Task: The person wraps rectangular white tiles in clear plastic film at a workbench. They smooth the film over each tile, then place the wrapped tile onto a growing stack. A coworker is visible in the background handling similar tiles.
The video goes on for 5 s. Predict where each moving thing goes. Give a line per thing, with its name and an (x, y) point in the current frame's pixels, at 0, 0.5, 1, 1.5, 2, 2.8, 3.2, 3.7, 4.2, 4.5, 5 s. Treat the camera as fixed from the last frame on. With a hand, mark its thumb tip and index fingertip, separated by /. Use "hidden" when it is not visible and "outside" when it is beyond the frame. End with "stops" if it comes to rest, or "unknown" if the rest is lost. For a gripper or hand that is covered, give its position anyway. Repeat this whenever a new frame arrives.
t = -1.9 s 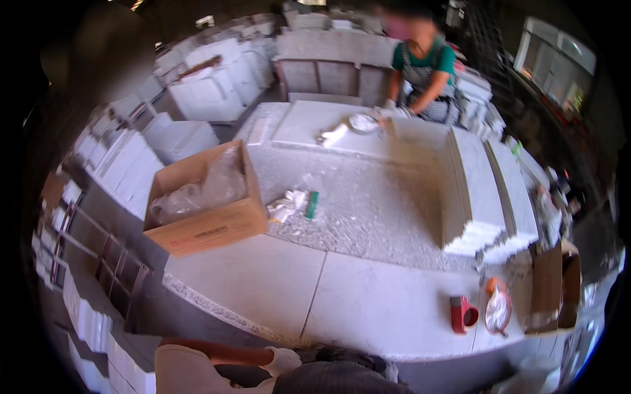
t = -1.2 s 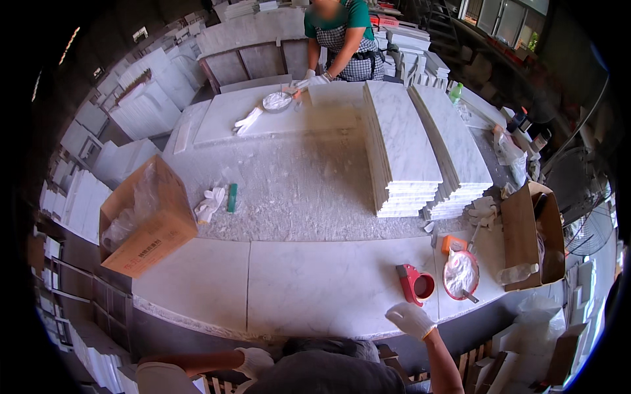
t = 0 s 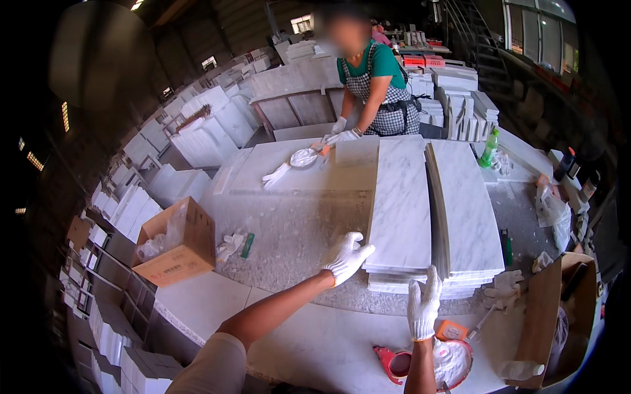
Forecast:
white marble tile: (401, 200) (398, 205) (397, 207) (388, 231) (383, 235) (313, 294) (292, 335) (282, 337) (282, 333) (282, 336) (290, 331)
left hand: (373, 247)/(359, 238) (374, 237)/(360, 236) (371, 227)/(374, 230) (362, 269)/(365, 268) (360, 281)/(364, 279) (284, 275)/(304, 273) (254, 321)/(261, 312) (255, 339)/(258, 332) (254, 331)/(265, 329) (263, 352)/(265, 353) (281, 356)/(278, 344)
right hand: (414, 283)/(435, 265) (394, 287)/(418, 269) (397, 286)/(414, 271) (404, 292)/(406, 284) (414, 281)/(402, 279) (354, 358)/(348, 358) (360, 346)/(348, 352) (334, 349)/(333, 343) (327, 334)/(335, 325) (316, 351)/(316, 335) (320, 350)/(318, 338)

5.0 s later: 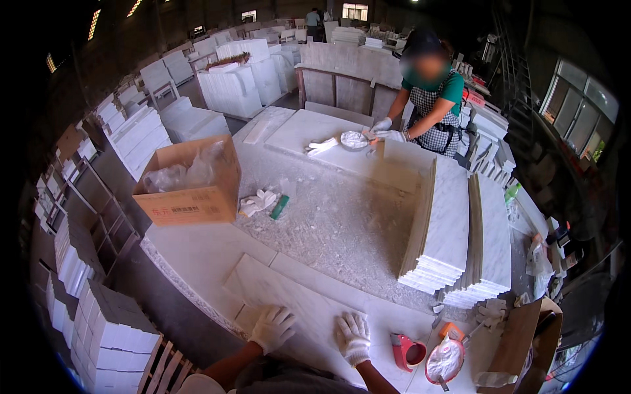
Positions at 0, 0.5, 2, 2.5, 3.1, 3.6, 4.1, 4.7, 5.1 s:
clear plastic film sheet: hidden hidden (163, 136) (189, 140) (261, 261) (248, 249) (273, 255) (294, 287) (291, 302)
left hand: (293, 332)/(293, 320) (235, 286)/(236, 280) (163, 105)/(166, 102) (221, 163)/(227, 158) (286, 328)/(293, 329) (236, 250)/(232, 252) (284, 272)/(281, 266) (302, 334)/(308, 328) (293, 338)/(301, 334)
right hand: (339, 332)/(339, 319) (341, 331)/(343, 320) (343, 328)/(348, 319) (341, 327)/(346, 318) (341, 327)/(345, 318) (338, 329)/(344, 319) (338, 329)/(344, 319) (306, 325)/(347, 297) (312, 322)/(346, 308)

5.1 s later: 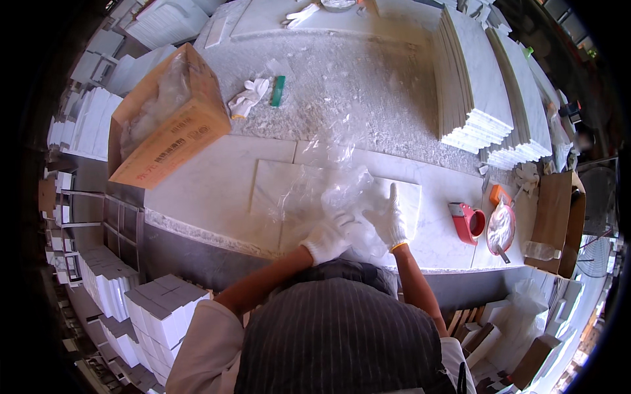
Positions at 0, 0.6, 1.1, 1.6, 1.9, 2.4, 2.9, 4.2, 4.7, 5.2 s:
clear plastic film sheet: (333, 197) (338, 209) (359, 220) (364, 223) (359, 225) (342, 219) (331, 222) (331, 225) (329, 227) (337, 218)
left hand: (351, 239)/(358, 231) (315, 192)/(318, 183) (349, 217)/(339, 208) (360, 222)/(362, 197) (365, 234)/(371, 213) (292, 211)/(272, 190) (264, 222)/(259, 224) (311, 284)/(314, 279) (355, 288)/(360, 282) (323, 258)/(323, 255)
right hand: (364, 212)/(394, 185) (387, 221)/(377, 228) (414, 251)/(410, 256) (423, 260)/(420, 265) (429, 250)/(447, 241) (387, 235)/(395, 215) (381, 238)/(384, 219) (377, 243)/(380, 224) (383, 239)/(385, 225) (387, 239)/(388, 225)

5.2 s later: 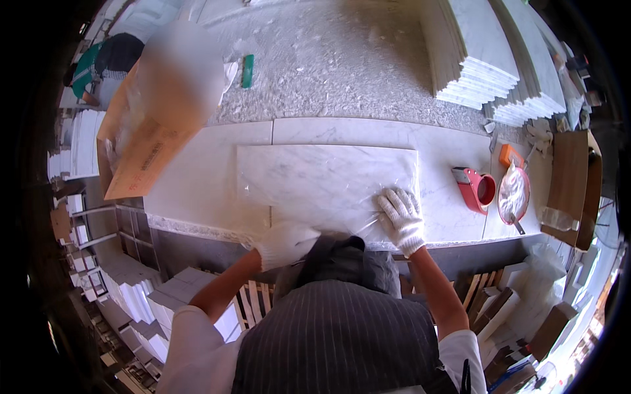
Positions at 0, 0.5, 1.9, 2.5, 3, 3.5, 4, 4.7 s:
left hand: (315, 243)/(317, 238) (351, 199)/(356, 179) (364, 195)/(366, 178) (381, 205)/(388, 186) (375, 201)/(376, 184) (245, 209)/(233, 206) (244, 214)/(239, 216) (283, 196)/(277, 181)
right hand: (384, 214)/(382, 199) (405, 193)/(421, 175) (420, 170)/(431, 158) (422, 165)/(435, 153) (390, 191)/(395, 171) (392, 192)/(397, 172) unknown

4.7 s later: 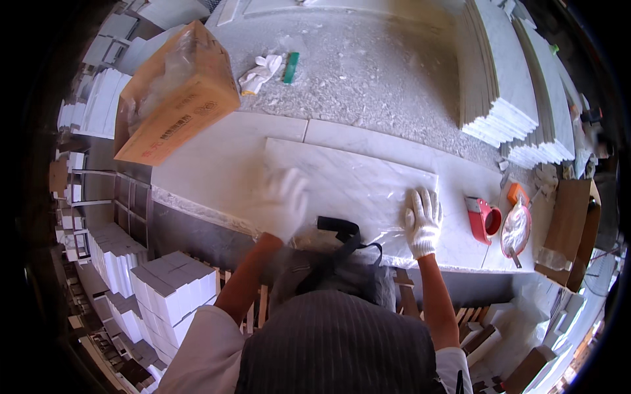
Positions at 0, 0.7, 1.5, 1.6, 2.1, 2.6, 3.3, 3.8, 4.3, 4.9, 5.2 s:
clear plastic film sheet: (343, 202) (339, 201) (352, 210) (352, 210) (346, 205) (340, 200) (350, 197) (365, 198) stops
white marble tile: (507, 59) (507, 59) (507, 59) (507, 59) (507, 59) (507, 59) (507, 59) (507, 59) (507, 59) (500, 53) (494, 49)
left hand: (307, 194)/(304, 178) (337, 214)/(340, 185) (326, 221)/(326, 186) (323, 224)/(325, 189) (314, 239)/(322, 202) (310, 247)/(324, 212) (317, 197)/(319, 178) (280, 160)/(277, 145) (480, 120)/(493, 104) (525, 130)/(528, 120) (518, 120)/(512, 105)
right hand: (412, 213)/(417, 194) (413, 213)/(418, 195) (397, 214)/(411, 190) (397, 214)/(411, 191) (405, 214)/(413, 192) (410, 216)/(417, 194) (405, 216)/(412, 195) stops

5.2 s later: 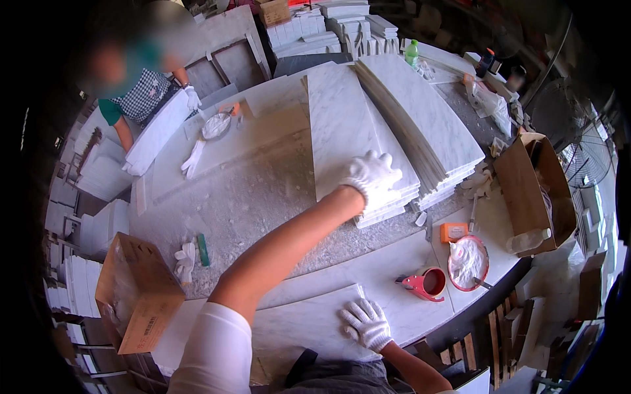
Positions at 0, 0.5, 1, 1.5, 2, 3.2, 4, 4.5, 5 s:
white marble tile: (343, 133) (346, 138) (310, 165) (247, 276) (308, 336) (294, 327) (292, 326) (297, 323) (296, 323)
left hand: (399, 191)/(388, 177) (331, 132)/(328, 137) (293, 162)/(296, 163) (228, 326)/(227, 323) (273, 360)/(264, 352) (270, 348)/(278, 339) (279, 347)/(280, 336) (238, 334)/(229, 329) (236, 333)/(230, 332)
right hand: (347, 328)/(343, 311) (348, 328)/(345, 312) (348, 328)/(345, 311) (351, 325)/(347, 308) (352, 323)/(351, 308) (360, 321)/(361, 309) (392, 314)/(385, 306) (366, 306)/(372, 296) (361, 305)/(370, 291)

